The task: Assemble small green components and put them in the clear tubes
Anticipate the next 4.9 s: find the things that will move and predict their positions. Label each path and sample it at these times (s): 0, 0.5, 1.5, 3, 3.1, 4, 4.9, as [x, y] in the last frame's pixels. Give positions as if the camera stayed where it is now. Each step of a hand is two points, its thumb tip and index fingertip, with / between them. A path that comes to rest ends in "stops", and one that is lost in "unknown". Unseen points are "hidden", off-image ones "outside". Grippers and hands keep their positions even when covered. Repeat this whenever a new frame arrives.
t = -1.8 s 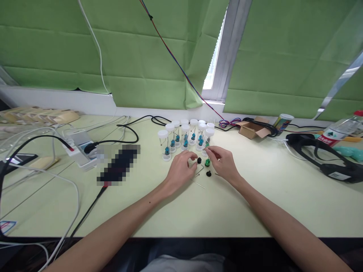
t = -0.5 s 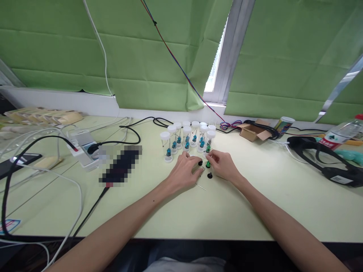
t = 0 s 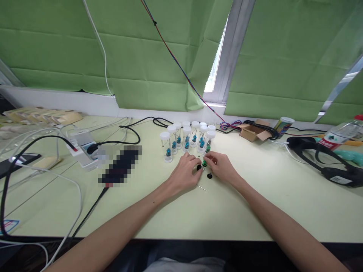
green component with metal shaft: [204, 163] [203, 163] [199, 158] stops
small black knob: [209, 175] [209, 175] [209, 175] [209, 175] [209, 175] [209, 175] [208, 167]
left hand: [203, 169]/[202, 170] [199, 164]/[199, 168] [195, 163]/[197, 162] [193, 165]/[190, 165] stops
right hand: [205, 158]/[204, 161] [204, 160]/[204, 162] [202, 163]/[199, 155] [199, 171]/[195, 168] [199, 170]/[196, 167] [205, 163]/[200, 159] [206, 175]/[209, 174]

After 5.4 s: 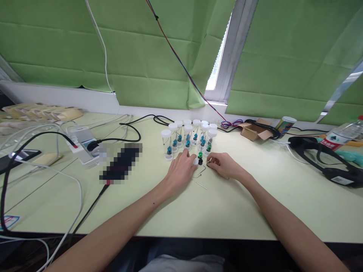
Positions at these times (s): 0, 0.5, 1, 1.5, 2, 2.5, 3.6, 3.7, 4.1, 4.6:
small black knob: [200, 162] [200, 164] [200, 166] [199, 162] [196, 155] [196, 155] [192, 149] [192, 150] [197, 157] [198, 158]
thin metal rod: [201, 185] [201, 185] [201, 185] [201, 185] [197, 183] [196, 182] [208, 155] [212, 152] [217, 150] [216, 150]
left hand: [195, 165]/[196, 161] [200, 166]/[202, 166] [200, 168]/[201, 169] [198, 165]/[201, 165] [198, 158]/[199, 156] [198, 157]/[200, 155] [196, 151]/[197, 151] [196, 152]/[197, 151] [200, 158]/[202, 158] [201, 160]/[203, 160]
right hand: [209, 164]/[208, 164] [209, 162]/[207, 161] [207, 164]/[208, 167] [205, 170]/[203, 172] [201, 175]/[201, 177] [201, 173]/[203, 176] [209, 151]/[210, 155] [212, 149]/[213, 152] [218, 145]/[217, 145] [217, 145]/[216, 148]

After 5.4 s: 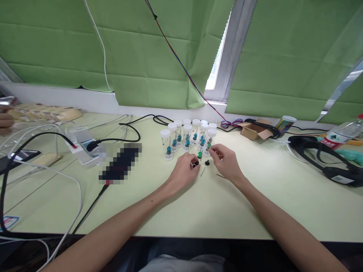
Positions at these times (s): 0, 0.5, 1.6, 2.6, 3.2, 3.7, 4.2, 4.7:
thin metal rod: [207, 154] [200, 170] [195, 161] hidden hidden hidden hidden hidden
clear plastic tube: hidden hidden hidden [217, 145] [215, 146] [217, 144] [211, 147] [199, 146]
left hand: [198, 164]/[199, 165] [193, 167]/[196, 168] [197, 160]/[199, 163] [198, 161]/[200, 164] [198, 161]/[201, 165] [199, 161]/[200, 165] [209, 164]/[204, 153] [203, 159]/[199, 153]
right hand: [210, 150]/[209, 153] [206, 162]/[205, 167] [220, 129]/[212, 122] [230, 138]/[223, 141] [231, 140]/[217, 138] [232, 138]/[224, 129] [218, 134]/[213, 129] [207, 131]/[201, 130]

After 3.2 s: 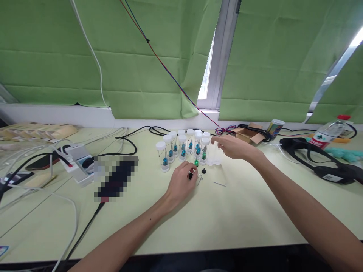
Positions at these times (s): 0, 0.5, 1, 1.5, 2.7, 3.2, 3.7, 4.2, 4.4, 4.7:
green component with metal shaft: [196, 163] [196, 163] [196, 163] [196, 163] [195, 164] [196, 165] [201, 151] [203, 139] [202, 143] [201, 146]
clear plastic tube: [210, 154] [212, 152] [206, 157] [194, 156] [186, 158] [186, 159] [187, 159] [193, 159] stops
left hand: [195, 171]/[198, 174] [196, 171]/[198, 174] [205, 173]/[201, 162] [200, 169]/[195, 162] [192, 161]/[188, 162] [193, 162]/[188, 162] [192, 163]/[188, 162] [196, 167]/[192, 165] stops
right hand: [226, 148]/[212, 146] [226, 146]/[218, 137] [211, 144]/[206, 139] [201, 142]/[196, 141] [199, 154]/[196, 157] [199, 153]/[195, 157] [207, 133]/[203, 134] [213, 118]/[212, 118] [210, 122]/[211, 122] [209, 126]/[209, 126]

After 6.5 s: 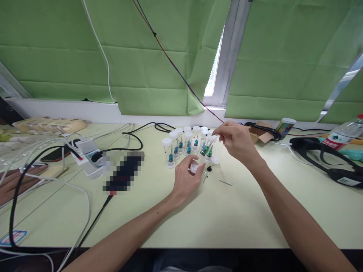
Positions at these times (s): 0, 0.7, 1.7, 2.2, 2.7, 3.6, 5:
green component with metal shaft: [205, 150] [205, 151] [203, 156] [202, 158] [200, 160] [199, 161] [195, 158]
right hand: [225, 135]/[212, 138] [224, 136]/[209, 140] [215, 136]/[211, 140] [213, 140]/[205, 147] [211, 145]/[206, 149] [210, 150]/[208, 151] [230, 180]/[225, 182]

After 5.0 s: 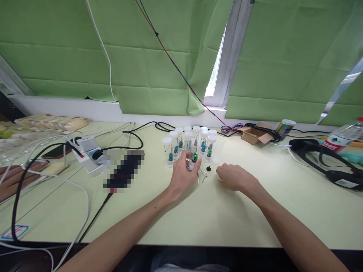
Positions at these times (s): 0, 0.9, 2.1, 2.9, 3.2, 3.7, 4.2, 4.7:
green component with metal shaft: [195, 158] [198, 159] [198, 159] [199, 160] [199, 160] [201, 162] [203, 164] [204, 164]
small metal hex key: hidden hidden [211, 144] [215, 140] [216, 143] [215, 146] [213, 151] [213, 153]
clear plastic tube: [195, 156] [198, 157] [198, 156] [200, 158] [200, 158] [202, 159] [204, 161] [205, 161]
left hand: [200, 160]/[194, 159] [202, 162]/[196, 161] [201, 162]/[197, 159] [201, 164]/[199, 159] [201, 164]/[199, 158] [203, 166]/[201, 159] [207, 167]/[204, 161] [207, 168]/[205, 162]
right hand: [229, 180]/[224, 182] [220, 173]/[216, 175] [216, 147]/[214, 150] [223, 144]/[218, 143] [223, 144]/[220, 143] [222, 146]/[219, 143] stops

